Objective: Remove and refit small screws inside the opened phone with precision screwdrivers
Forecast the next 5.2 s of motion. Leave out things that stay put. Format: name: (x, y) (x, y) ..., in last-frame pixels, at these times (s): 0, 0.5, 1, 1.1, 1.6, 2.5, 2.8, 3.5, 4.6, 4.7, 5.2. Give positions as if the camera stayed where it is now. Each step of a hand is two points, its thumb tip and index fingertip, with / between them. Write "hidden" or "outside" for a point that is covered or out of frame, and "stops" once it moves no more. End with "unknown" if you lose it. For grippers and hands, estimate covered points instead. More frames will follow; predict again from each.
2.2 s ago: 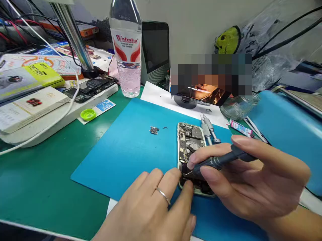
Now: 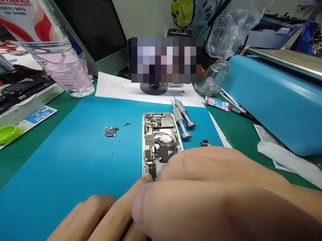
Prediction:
dark blue-gray precision screwdriver: hidden hidden hidden hidden hidden hidden hidden (261, 80) (259, 87) stops

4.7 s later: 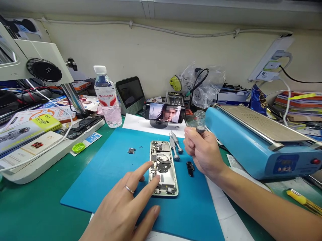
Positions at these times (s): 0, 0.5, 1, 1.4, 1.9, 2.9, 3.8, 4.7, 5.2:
dark blue-gray precision screwdriver: (200, 135) (198, 135) (172, 147) (173, 153) (166, 174) (165, 176) (163, 164) (166, 163) (162, 162)
left hand: (150, 201)/(158, 177) (152, 200)/(159, 179) (152, 200)/(159, 180) (153, 199)/(160, 178) (157, 209)/(171, 186) (161, 204)/(164, 193) (145, 195)/(153, 180) (147, 195)/(153, 179) (147, 191)/(151, 188)
right hand: (183, 126)/(188, 141) (181, 126)/(187, 143) (167, 146)/(161, 135) (169, 161)/(179, 130) (163, 186)/(172, 144) (165, 187)/(159, 161) (165, 169)/(160, 147) (166, 170)/(164, 145) (162, 169)/(167, 143)

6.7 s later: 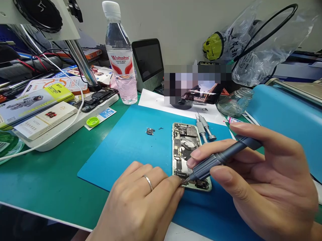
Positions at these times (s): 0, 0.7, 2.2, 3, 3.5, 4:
dark blue-gray precision screwdriver: (217, 159) (217, 159) (226, 155) (215, 160) (215, 162) (214, 164)
right hand: (209, 167)/(236, 126) (210, 167)/(237, 126) (214, 162)/(242, 124) (205, 167)/(220, 132) (211, 174)/(221, 133) (214, 180)/(224, 141)

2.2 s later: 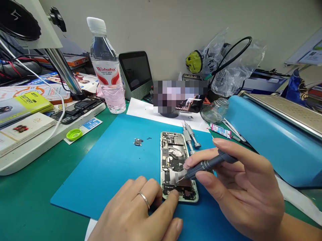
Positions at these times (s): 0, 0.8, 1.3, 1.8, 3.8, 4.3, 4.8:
dark blue-gray precision screwdriver: (205, 166) (196, 171) (197, 173) (195, 175) (194, 177) (193, 175) (205, 169)
right hand: (197, 172)/(215, 139) (189, 177)/(197, 146) (195, 183)/(198, 146) (198, 189)/(201, 155) (199, 186)/(197, 156) (197, 185)/(195, 159) (198, 173)/(211, 146)

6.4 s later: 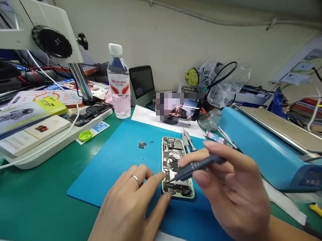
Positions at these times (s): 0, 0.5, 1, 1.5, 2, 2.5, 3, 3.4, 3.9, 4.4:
dark blue-gray precision screwdriver: (194, 167) (186, 167) (186, 164) (185, 163) (185, 164) (185, 163) (184, 162) stops
right hand: (194, 173)/(207, 144) (188, 172)/(195, 146) (188, 170)/(195, 144) (187, 167)/(194, 144) (184, 169)/(193, 143) (183, 170)/(192, 143) (184, 168)/(192, 142) (181, 167)/(190, 140) (180, 165)/(187, 138) (182, 163)/(187, 136)

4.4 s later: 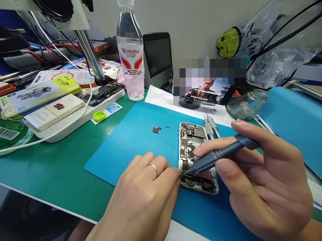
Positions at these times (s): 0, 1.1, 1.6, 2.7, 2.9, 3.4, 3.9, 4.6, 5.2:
dark blue-gray precision screwdriver: (217, 155) (213, 152) (209, 154) (204, 159) (204, 161) (206, 154) (204, 162) (203, 162) (207, 168)
left hand: (172, 173)/(173, 188) (175, 178)/(175, 196) (183, 184)/(185, 186) (187, 186)/(187, 187) (189, 186)/(188, 187) (189, 192)/(189, 185) (189, 191)/(188, 189) (191, 191)/(188, 187) (188, 195)/(178, 200)
right hand: (212, 157)/(235, 121) (207, 157)/(228, 122) (203, 157)/(215, 124) (211, 175)/(217, 136) (210, 172)/(220, 139) (206, 161)/(210, 127) (209, 171)/(205, 140) (202, 170)/(209, 143) (204, 180)/(215, 150)

